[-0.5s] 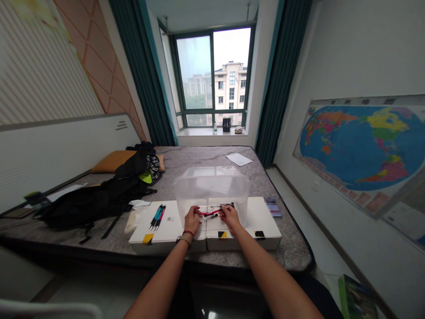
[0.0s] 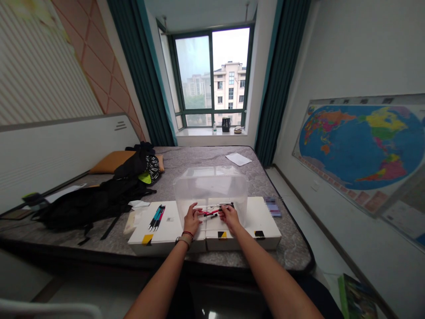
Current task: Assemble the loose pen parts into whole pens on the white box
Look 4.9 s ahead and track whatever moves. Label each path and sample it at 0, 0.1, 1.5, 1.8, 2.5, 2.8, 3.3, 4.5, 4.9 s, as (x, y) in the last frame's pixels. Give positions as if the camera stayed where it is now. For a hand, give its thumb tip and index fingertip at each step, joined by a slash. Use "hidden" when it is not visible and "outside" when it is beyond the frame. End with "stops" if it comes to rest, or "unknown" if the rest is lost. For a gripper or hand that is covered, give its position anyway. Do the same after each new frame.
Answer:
left hand: (198, 211)/(197, 203) (199, 211)/(197, 202) (203, 213)/(203, 209) (202, 213)/(203, 208) (200, 212)/(202, 207) stops

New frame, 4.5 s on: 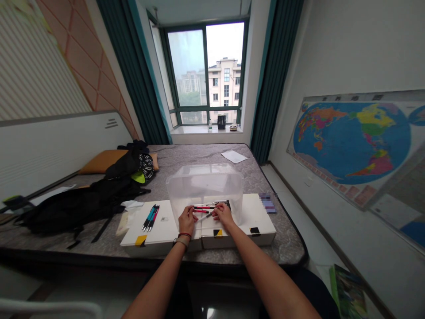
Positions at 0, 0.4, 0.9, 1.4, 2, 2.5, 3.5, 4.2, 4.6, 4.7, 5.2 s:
red pen with black grip: (203, 207) (203, 208) (202, 208) (202, 208) (202, 206) (203, 209) (204, 209) (206, 210) (195, 214) (193, 216) (143, 237)
left hand: (193, 208)/(195, 207) (193, 208)/(194, 207) (193, 208)/(194, 207) (193, 208)/(194, 207) (191, 208)/(193, 208) (192, 208)/(194, 210) (193, 208)/(195, 215) (199, 211)/(200, 218) (186, 217)/(189, 216) (181, 220)/(185, 220) (145, 229)/(147, 235)
right hand: (213, 207)/(217, 207) (216, 204)/(216, 211) (215, 204)/(215, 211) (215, 204)/(216, 210) (213, 208)/(215, 207) (215, 204)/(216, 212) (217, 203)/(216, 210) (217, 203)/(216, 210) (221, 200)/(217, 208) (221, 201)/(217, 208) (219, 202)/(217, 209)

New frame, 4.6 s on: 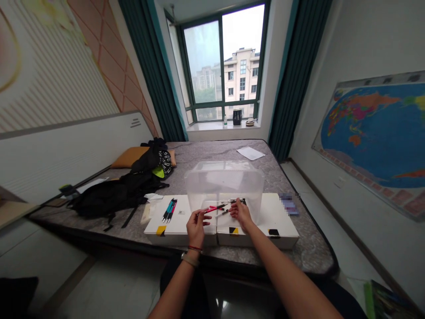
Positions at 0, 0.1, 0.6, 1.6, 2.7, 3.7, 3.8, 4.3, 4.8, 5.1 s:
red pen with black grip: (211, 210) (209, 212) (163, 228) (181, 198) (180, 208) stops
red pen barrel: (217, 208) (217, 208) (217, 208) (217, 208) (221, 208) (216, 207) (216, 205) (213, 206) (211, 207) (208, 206)
left hand: (202, 212)/(205, 212) (197, 215)/(201, 215) (164, 221)/(167, 226) (182, 201)/(184, 195) (216, 214)/(224, 207) (215, 208)/(215, 208) (214, 208)/(215, 207) (211, 208)/(214, 206) (212, 208)/(213, 204) (209, 207)/(210, 205)
right hand: (237, 198)/(233, 206) (236, 198)/(233, 205) (234, 200)/(232, 207) (233, 201)/(232, 207) (232, 201)/(232, 207) (232, 202)/(231, 207) (231, 202)/(231, 207) (230, 203)/(231, 208) (226, 201)/(227, 206) (219, 202)/(215, 201)

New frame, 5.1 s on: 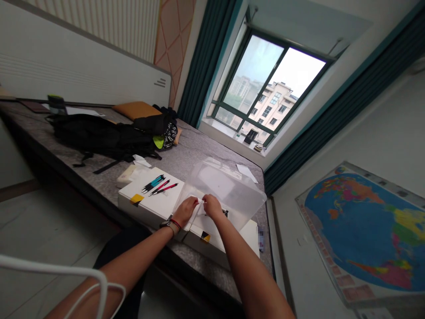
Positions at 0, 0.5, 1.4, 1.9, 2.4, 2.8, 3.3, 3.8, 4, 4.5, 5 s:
right hand: (206, 203)/(203, 201) (211, 200)/(207, 199) (211, 207)/(208, 206) (209, 208)/(206, 207) (208, 200)/(206, 199) (203, 202)/(202, 201) (206, 198)/(205, 196) (213, 207)/(212, 208) (212, 207)/(211, 206) (204, 208)/(204, 208) (203, 208)/(201, 207)

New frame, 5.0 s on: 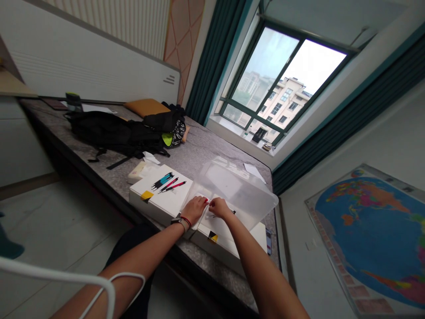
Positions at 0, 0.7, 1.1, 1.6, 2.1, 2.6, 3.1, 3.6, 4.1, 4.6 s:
red pen barrel: (205, 201) (206, 202) (206, 200) (207, 201) (207, 204) (207, 205) (211, 208) (209, 205) (210, 207) (212, 210)
left hand: (208, 203)/(208, 203) (209, 204)/(208, 202) (208, 203)/(208, 202) (209, 204)/(209, 202) (209, 204)/(207, 205) (208, 205)/(207, 207) (212, 210)/(212, 209) (210, 208)/(211, 206) (211, 209)/(211, 207) (212, 213)/(213, 210)
right hand: (211, 207)/(210, 207) (211, 193)/(211, 197) (212, 203)/(212, 203) (215, 206)/(214, 202) (220, 208)/(220, 206) (219, 209)/(214, 213) (229, 211)/(225, 213) (231, 212)/(228, 210) (231, 212)/(227, 212) (221, 212)/(216, 215)

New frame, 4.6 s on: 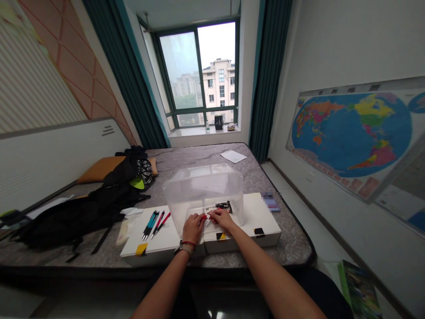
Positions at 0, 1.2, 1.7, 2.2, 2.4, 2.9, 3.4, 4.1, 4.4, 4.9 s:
right hand: (209, 212)/(209, 217) (208, 215)/(208, 220) (212, 210)/(213, 215) (214, 209)/(214, 213) (214, 209)/(214, 213) (215, 207)/(215, 210) (223, 196)/(221, 196) (213, 206)/(213, 207) (212, 208)/(211, 207) (215, 193)/(217, 188)

